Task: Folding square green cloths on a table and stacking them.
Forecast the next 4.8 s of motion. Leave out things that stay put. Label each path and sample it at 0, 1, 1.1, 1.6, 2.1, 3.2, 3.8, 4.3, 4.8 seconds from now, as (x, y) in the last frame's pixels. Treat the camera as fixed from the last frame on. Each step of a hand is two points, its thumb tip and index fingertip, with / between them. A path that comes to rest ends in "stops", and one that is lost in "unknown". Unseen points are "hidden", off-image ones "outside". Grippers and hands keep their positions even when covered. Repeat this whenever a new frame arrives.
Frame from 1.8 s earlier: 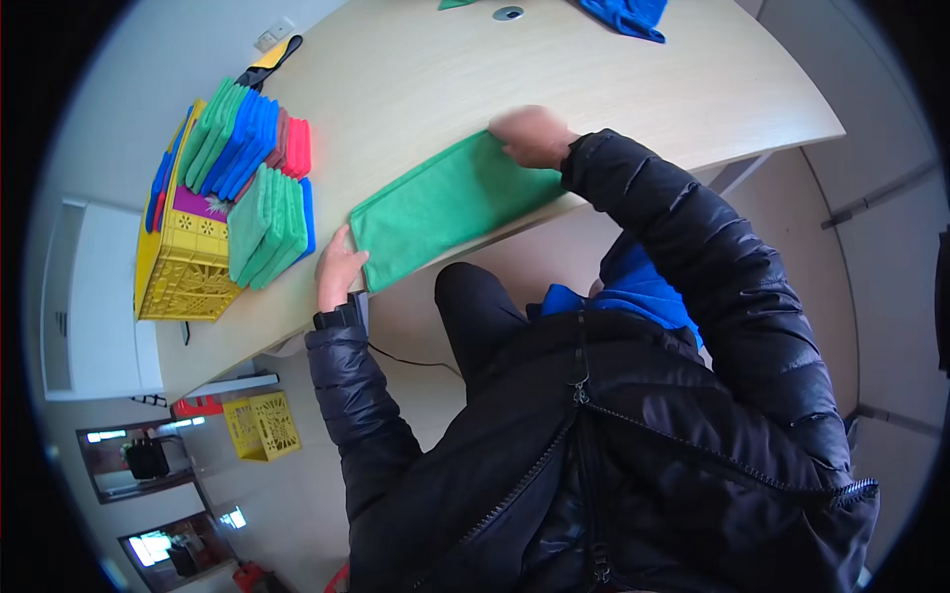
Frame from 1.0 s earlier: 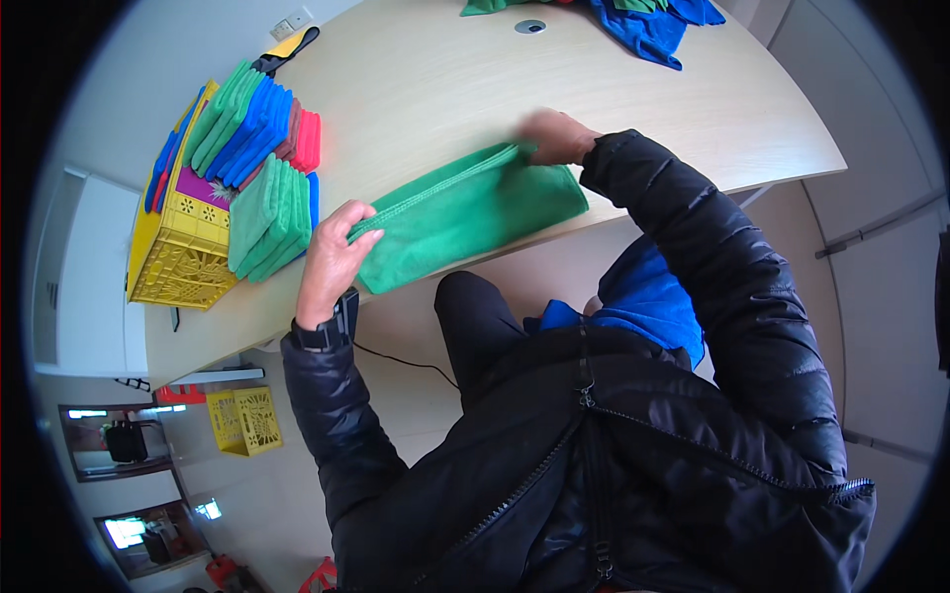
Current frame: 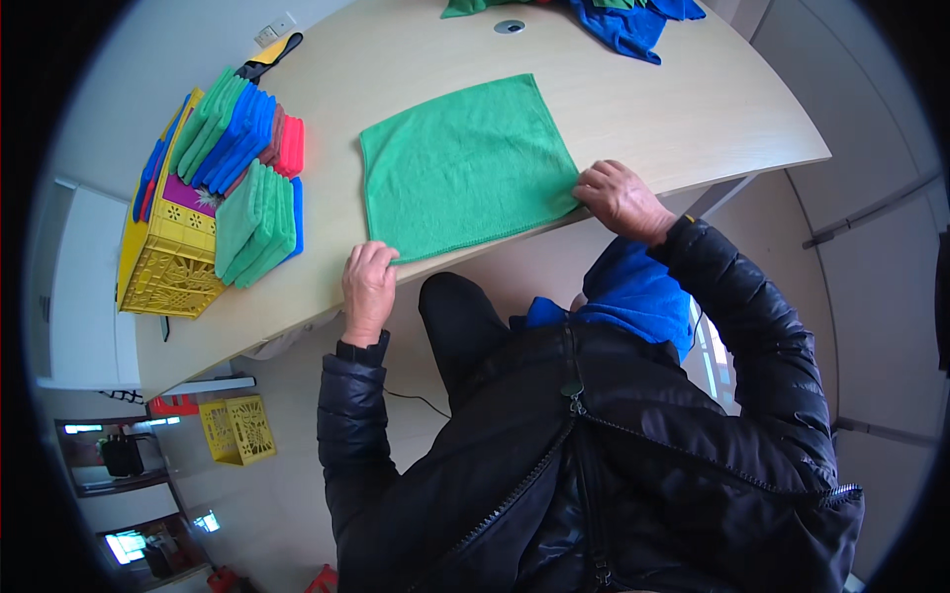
green square cloth: (465, 166) (486, 169) (486, 168) (478, 170) (476, 174) (477, 175) (478, 173) (474, 171) (465, 178)
left hand: (389, 266)/(391, 256) (525, 129)/(527, 111) (527, 124)/(527, 106) (436, 103)/(441, 97) (393, 147)/(393, 133) (522, 142)/(524, 119) (519, 129)/(515, 107) (454, 198)/(449, 169) (409, 288)/(401, 255)
right hand: (590, 198)/(582, 193) (507, 239)/(500, 198) stops

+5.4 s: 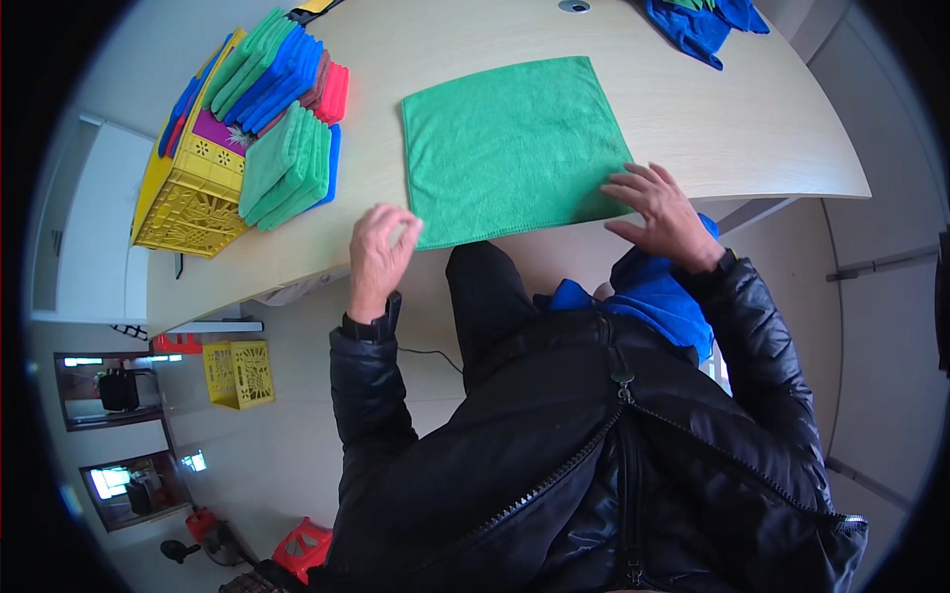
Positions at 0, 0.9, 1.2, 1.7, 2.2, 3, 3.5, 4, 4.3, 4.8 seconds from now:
left hand: (418, 228)/(415, 212) (457, 174)/(437, 138) (437, 174)/(415, 145) (433, 149)/(413, 124) (466, 115)/(446, 93) (428, 249)/(435, 217) (395, 245)/(397, 235) (400, 137)/(393, 140) (407, 164)/(405, 167) (399, 189)/(393, 205)
right hand: (618, 218)/(603, 173) (534, 156)/(545, 115) (580, 129)/(592, 93) (563, 96)/(574, 68) (528, 98)/(535, 67) (631, 216)/(606, 169) (632, 193)/(620, 179) (571, 85)/(576, 93) (596, 112)/(597, 119) (604, 136)/(609, 130)

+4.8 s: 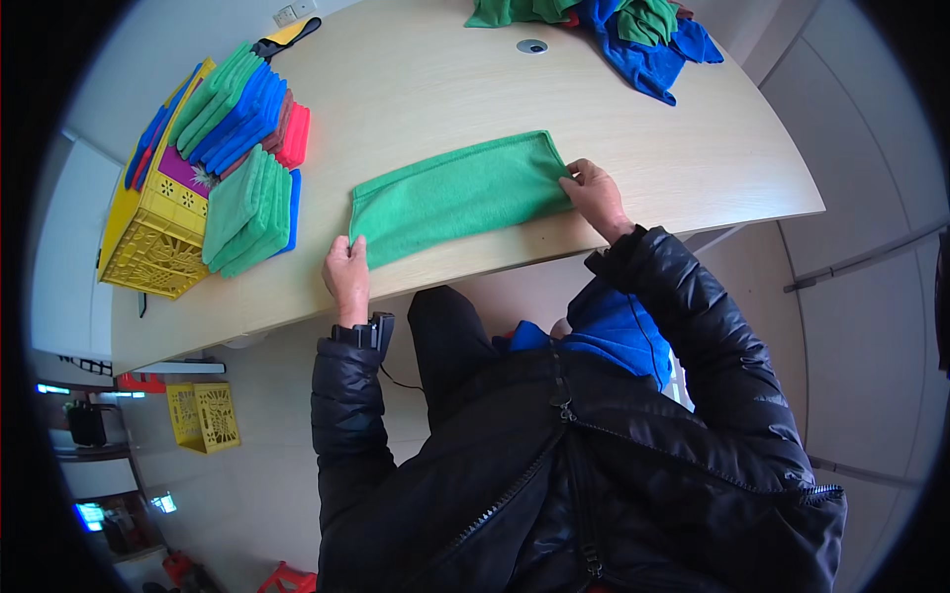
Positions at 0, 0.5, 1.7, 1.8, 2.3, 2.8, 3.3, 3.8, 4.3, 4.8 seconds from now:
left hand: (360, 235)/(354, 251) (366, 222)/(356, 240) (438, 264)/(430, 230) (419, 268)/(409, 236) (476, 251)/(464, 220) (429, 266)/(413, 236) (413, 230)/(391, 206) (387, 266)/(380, 241) (369, 272)/(371, 250) (440, 225)/(426, 197)
right hand: (561, 179)/(566, 172) (567, 191)/(575, 177) (518, 249)/(514, 204) (537, 245)/(536, 200) (488, 235)/(488, 197) (490, 258)/(478, 216) (481, 268)/(467, 229) (516, 237)/(503, 203) (569, 221)/(553, 199) (489, 227)/(488, 192)

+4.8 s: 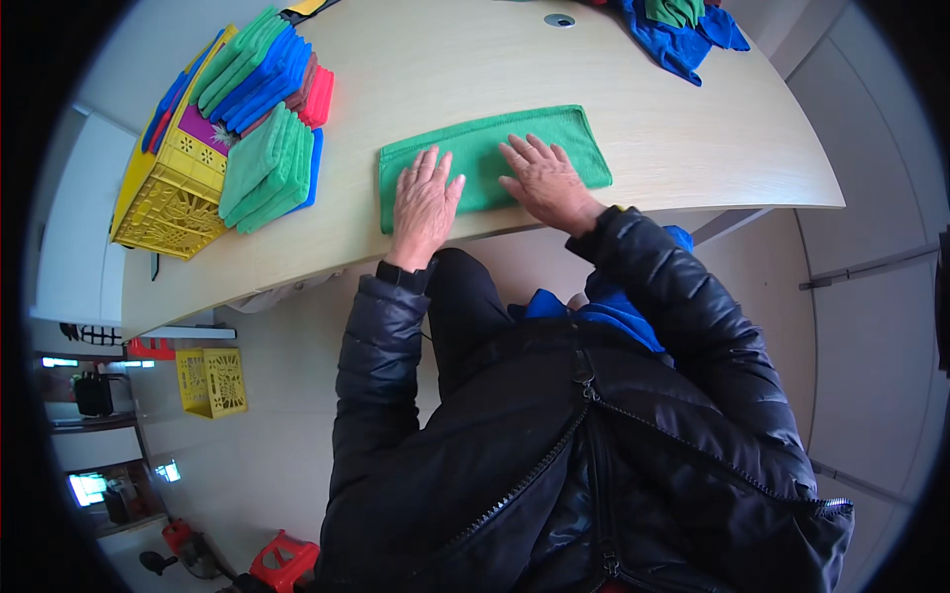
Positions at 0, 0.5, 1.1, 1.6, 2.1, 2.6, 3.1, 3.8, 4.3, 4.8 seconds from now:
green square cloth: (490, 163) (491, 168) (450, 189) (483, 168) (503, 167) (511, 166) (503, 169) (492, 162) (489, 171) (492, 178)
left hand: (460, 186)/(447, 158) (400, 188)/(380, 183) (359, 201)/(365, 183) (458, 133)/(441, 93) (529, 145)/(519, 100) (480, 208)/(476, 170) (465, 224)/(476, 186) (463, 226)/(480, 195) (462, 224)/(457, 195) (456, 241)/(457, 222)
right hand: (509, 189)/(509, 156) (482, 172)/(488, 134) (440, 201)/(442, 162) (449, 222)/(448, 185) (486, 266)/(487, 233) (491, 265)/(482, 214) (530, 257)/(521, 207) (511, 191)/(510, 160) (483, 171)/(497, 134) (486, 172)/(497, 136)

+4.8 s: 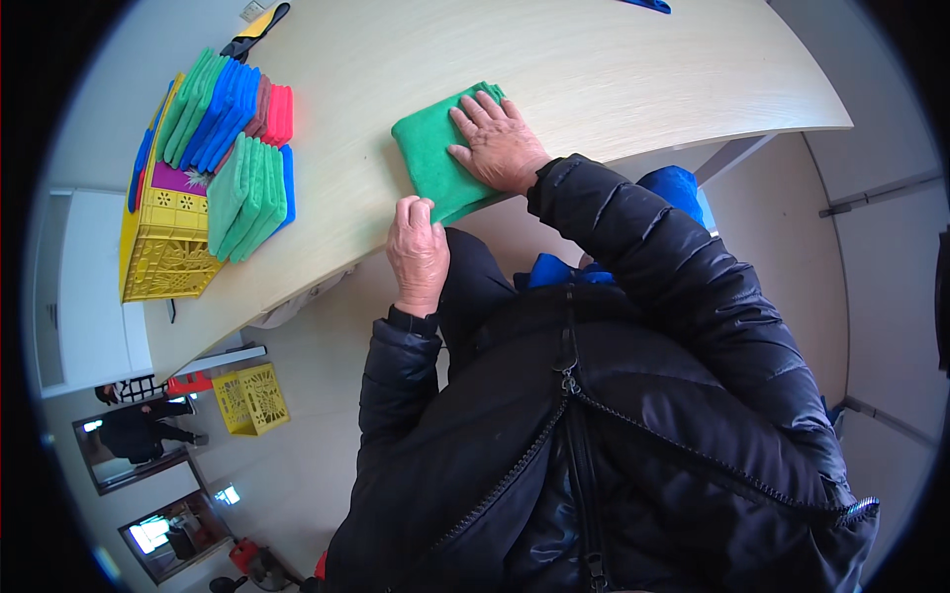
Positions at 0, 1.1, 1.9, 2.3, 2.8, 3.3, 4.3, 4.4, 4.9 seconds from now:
left hand: (434, 223)/(428, 205) (442, 223)/(439, 210) (433, 205)/(415, 196) (421, 200)/(406, 194) (415, 195)/(408, 195) (412, 211)/(410, 210) (452, 211)/(436, 190) (448, 215)/(437, 194) (441, 217)/(437, 199)

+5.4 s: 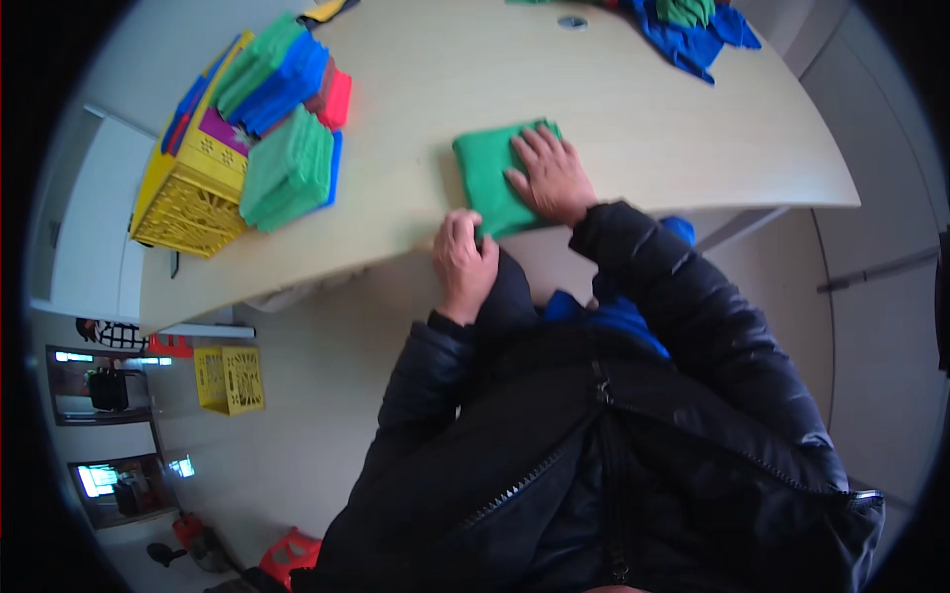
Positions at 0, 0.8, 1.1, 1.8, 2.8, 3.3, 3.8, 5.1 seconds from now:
left hand: (484, 237)/(476, 221) (491, 228)/(486, 213) (491, 224)/(485, 208) (498, 225)/(502, 205) (498, 236)/(507, 218) (500, 228)/(505, 212) (506, 179)/(490, 145) (493, 233)/(499, 224)
right hand: (512, 174)/(520, 139) (539, 226)/(526, 194) (528, 217)/(517, 189) (560, 210)/(543, 187) (573, 218)/(570, 198) (510, 183)/(524, 142) (511, 185)/(523, 146) unknown

